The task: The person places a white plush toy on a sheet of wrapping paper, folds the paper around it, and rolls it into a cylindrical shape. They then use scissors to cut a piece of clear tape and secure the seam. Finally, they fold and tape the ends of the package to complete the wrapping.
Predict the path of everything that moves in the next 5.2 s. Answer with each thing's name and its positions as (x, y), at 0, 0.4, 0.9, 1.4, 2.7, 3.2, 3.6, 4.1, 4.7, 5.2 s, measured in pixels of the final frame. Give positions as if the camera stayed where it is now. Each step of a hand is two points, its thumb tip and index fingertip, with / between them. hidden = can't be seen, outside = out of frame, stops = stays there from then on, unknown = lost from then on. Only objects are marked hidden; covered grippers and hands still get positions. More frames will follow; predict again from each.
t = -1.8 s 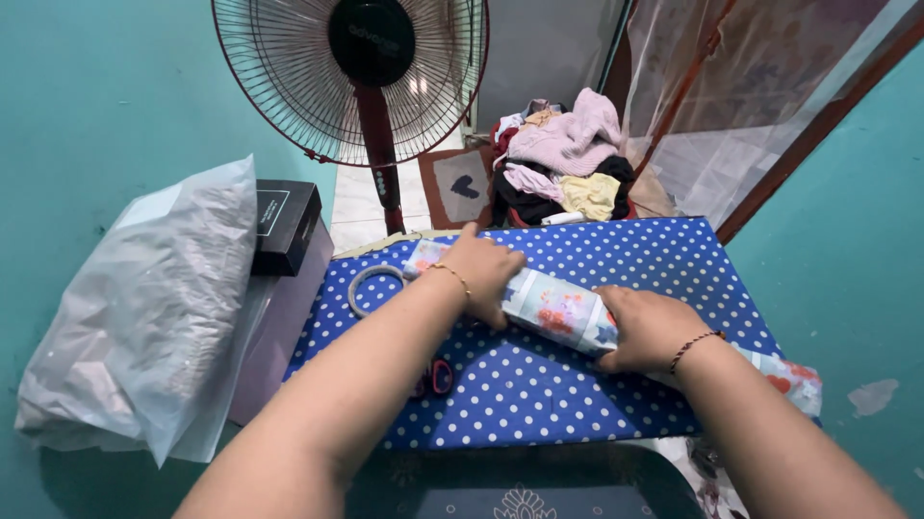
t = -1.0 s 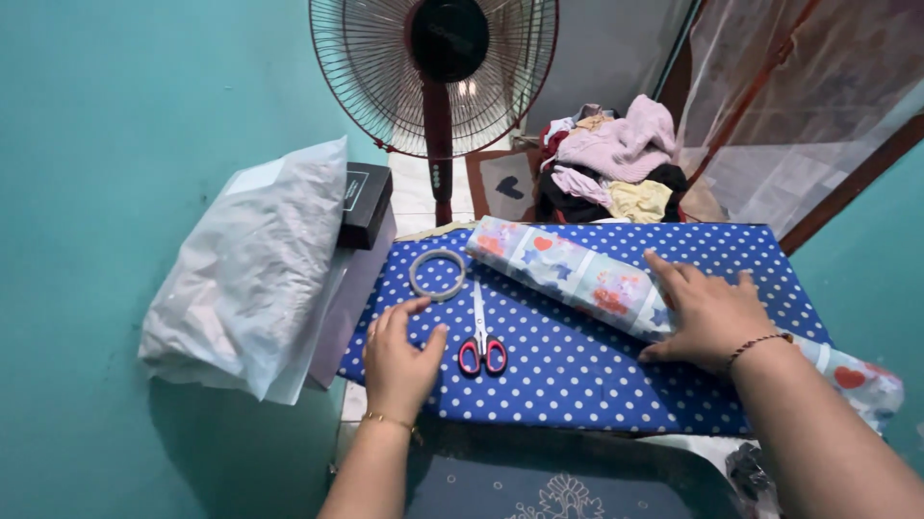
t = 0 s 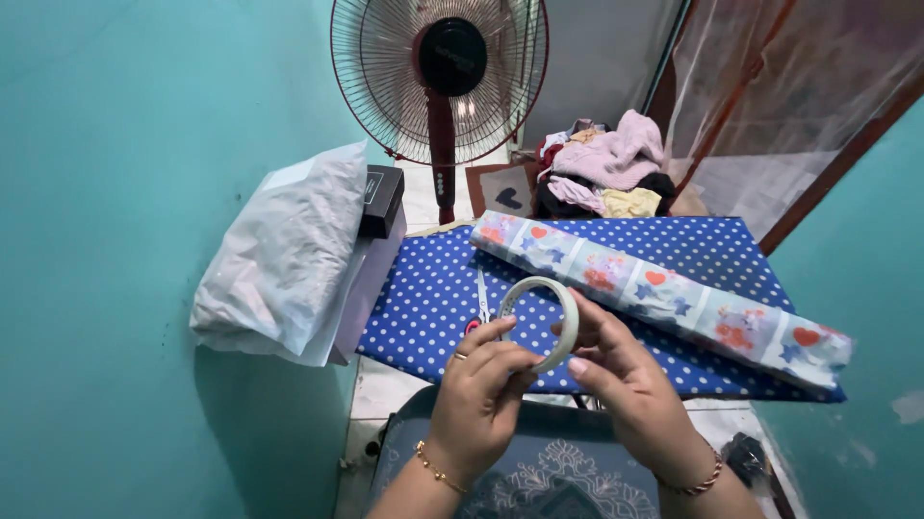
roll of clear tape: (537, 324) (552, 331) (581, 336) (580, 394) (563, 405) (551, 385) (558, 410) (551, 390) (550, 374) (542, 382)
left hand: (530, 374)/(533, 362) (552, 395)/(560, 381) (584, 392)/(587, 383) (550, 341)/(564, 378) (526, 337)/(549, 383) (511, 331)/(515, 362) (538, 343)/(536, 389) (494, 328)/(527, 373) (504, 322)/(515, 354) (504, 325)/(509, 357)
right hand: (572, 363)/(563, 298) (594, 389)/(609, 342) (613, 360)/(623, 334) (589, 383)/(587, 360) (574, 401)/(584, 383) (569, 407)/(587, 383) (567, 410)/(573, 386) (568, 404)/(582, 372) (569, 390)/(592, 371) (561, 396)/(580, 378)

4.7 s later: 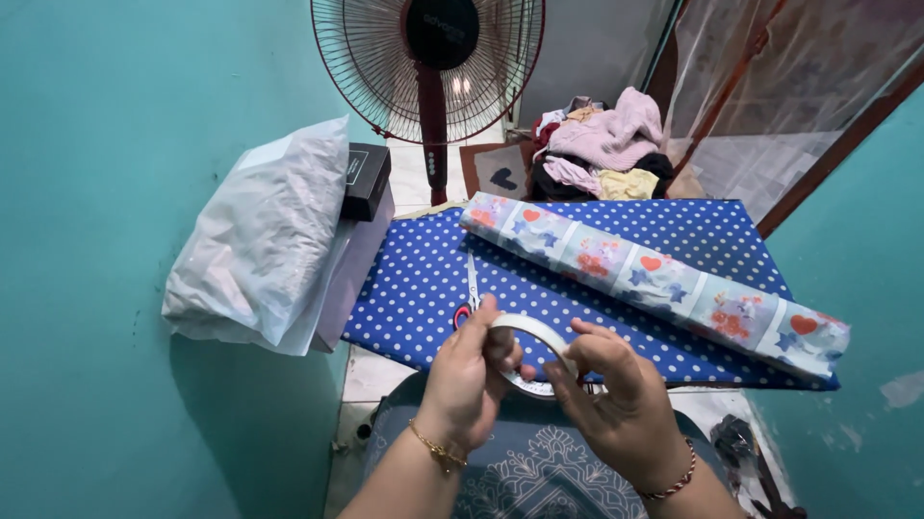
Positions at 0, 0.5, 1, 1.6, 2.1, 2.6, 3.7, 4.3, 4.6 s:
roll of clear tape: (531, 356) (523, 363) (538, 389) (522, 369) (551, 348) (546, 346) (543, 350) (543, 347) (525, 344)
left hand: (484, 304)/(495, 337) (485, 307)/(490, 340) (530, 334)/(527, 366) (478, 312)/(487, 343) (565, 393)/(565, 381) (575, 395)/(564, 394) (569, 405)/(572, 395) (563, 404)/(568, 390) (552, 390)/(546, 377)
right hand: (548, 372)/(570, 354) (540, 379)/(559, 361) (536, 386)/(541, 363) (531, 381)/(543, 356) (580, 335)/(574, 326) (570, 336)/(585, 344) (572, 339)/(590, 349) (565, 346)/(584, 353) (588, 351)/(576, 334)

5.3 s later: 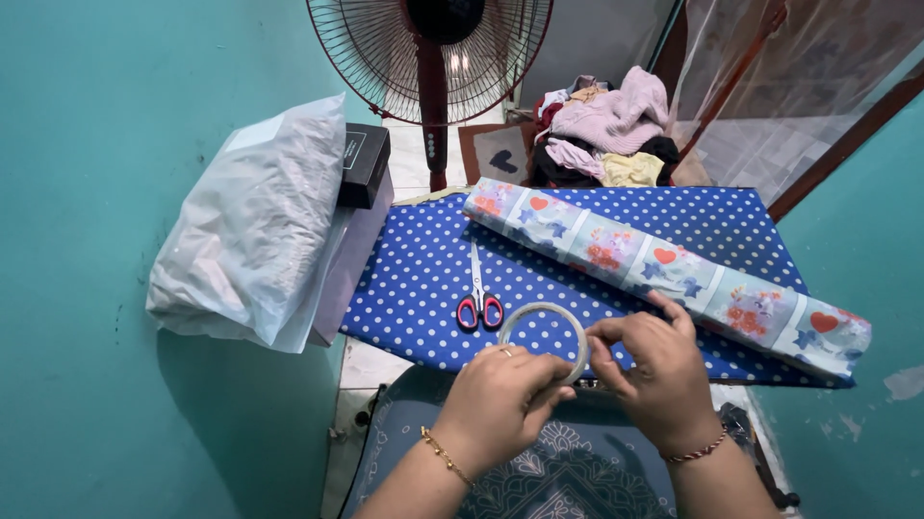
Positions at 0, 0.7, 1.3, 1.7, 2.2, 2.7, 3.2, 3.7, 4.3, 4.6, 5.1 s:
roll of clear tape: (543, 345) (540, 346) (537, 352) (542, 358) (533, 375) (534, 370) (530, 365) (554, 394) (546, 422) (501, 407) (457, 383)
left hand: (572, 394)/(566, 379) (566, 397)/(560, 383) (566, 392)/(556, 383) (578, 395)/(563, 376) (572, 398)/(527, 315) (561, 394)/(525, 310) (550, 369)/(525, 335) (573, 410)/(575, 346) (569, 421)/(557, 327) (518, 394)/(507, 309) (465, 364)/(446, 282)
right hand: (590, 346)/(595, 340) (590, 349)/(589, 342) (596, 338)/(593, 318) (581, 335)/(585, 338) (579, 329)/(567, 339) (551, 345)/(562, 320) (543, 359)/(565, 326) (588, 313)/(622, 283) (551, 313)/(572, 256) (526, 280)/(530, 243) (490, 331)/(508, 312)

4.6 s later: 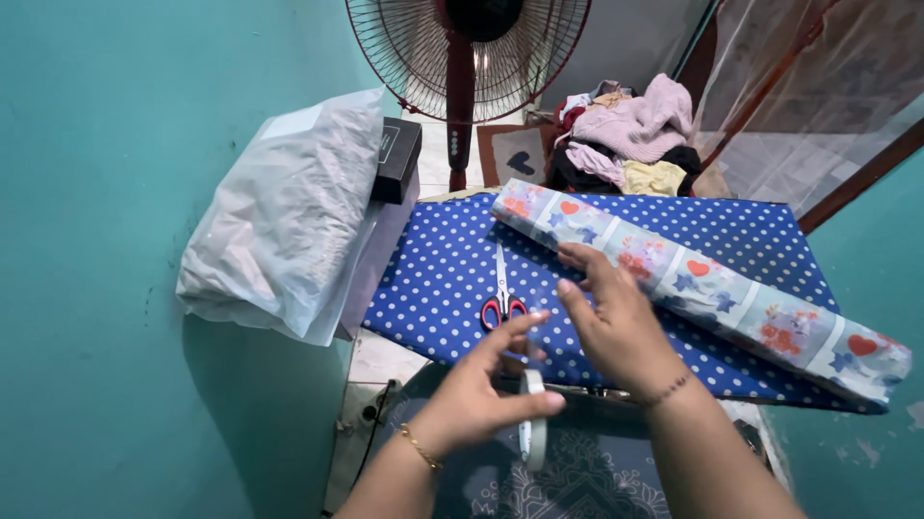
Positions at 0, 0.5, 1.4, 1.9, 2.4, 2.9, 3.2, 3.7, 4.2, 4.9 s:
long package in patterned wrapping paper: (690, 281) (690, 281) (690, 281) (690, 281) (690, 281) (690, 281) (690, 281) (690, 281) (690, 280) (637, 281)
roll of clear tape: (531, 420) (492, 393) (507, 431) (526, 464) (505, 429) (426, 308) (418, 310) stops
red-handled scissors: (502, 294) (510, 306) (645, 419) (606, 409) (598, 370) (545, 312) stops
piece of clear tape: hidden hidden hidden hidden (530, 298) (520, 278) (515, 269) (574, 303) hidden hidden
left hand: (554, 408)/(541, 320) (503, 375)/(483, 289) (519, 402)/(534, 311) (539, 442)/(578, 350) (525, 409)/(541, 311) (473, 324)/(445, 243) (528, 340)/(517, 269) (566, 367)/(569, 308) (605, 288)/(613, 296) (580, 264)/(611, 249)
right hand: (563, 292)/(569, 254) (517, 339)/(536, 321) (679, 441)/(657, 433) (656, 457)/(630, 441) (633, 407)/(614, 406) (552, 349)/(585, 309) (549, 319)/(567, 261) (580, 317)/(585, 307) (658, 296)/(676, 207) (632, 341)/(682, 218)

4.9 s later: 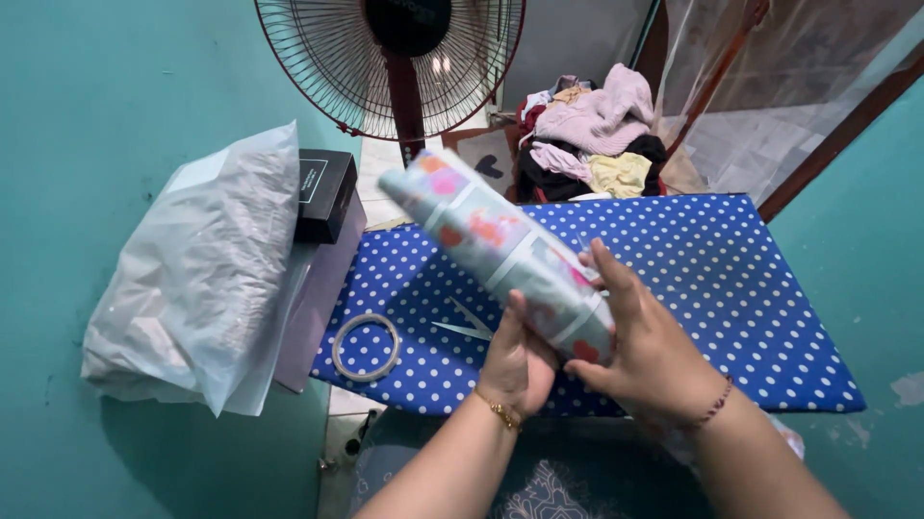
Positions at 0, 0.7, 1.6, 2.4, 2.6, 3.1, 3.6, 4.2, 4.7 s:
long package in patterned wrapping paper: (570, 306) (544, 341) (603, 327) stops
left hand: (508, 295)/(546, 269) (507, 361)/(531, 315) (582, 332)/(584, 300) (581, 327)/(569, 306) (585, 328)/(592, 298) (582, 311)/(587, 301) (574, 335)/(586, 320) (501, 324)/(473, 311) (561, 333)/(577, 319)
right hand: (574, 369)/(603, 238) (556, 393)/(600, 247) (609, 350)/(610, 293) (629, 334)/(634, 292) (633, 337)/(636, 295) (583, 355)/(626, 311) (590, 352)/(631, 315) (583, 346)/(638, 296) (610, 333)/(623, 304)

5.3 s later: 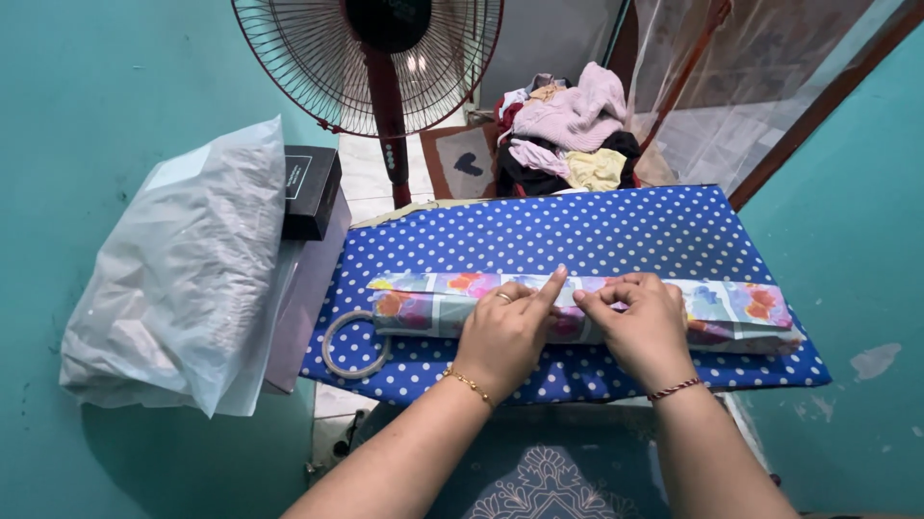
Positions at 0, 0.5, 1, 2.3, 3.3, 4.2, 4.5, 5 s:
left hand: (548, 314)/(567, 268) (549, 315)/(564, 265) (552, 315)/(563, 264) (534, 311)/(561, 277) (544, 316)/(559, 287) (548, 323)/(548, 310) stops
right hand: (578, 298)/(598, 303) (565, 295)/(585, 306) (564, 304)/(593, 312) (598, 292)/(614, 298) (586, 293)/(586, 305) (565, 300)/(585, 312) (561, 305)/(594, 313) (569, 309)/(619, 314)

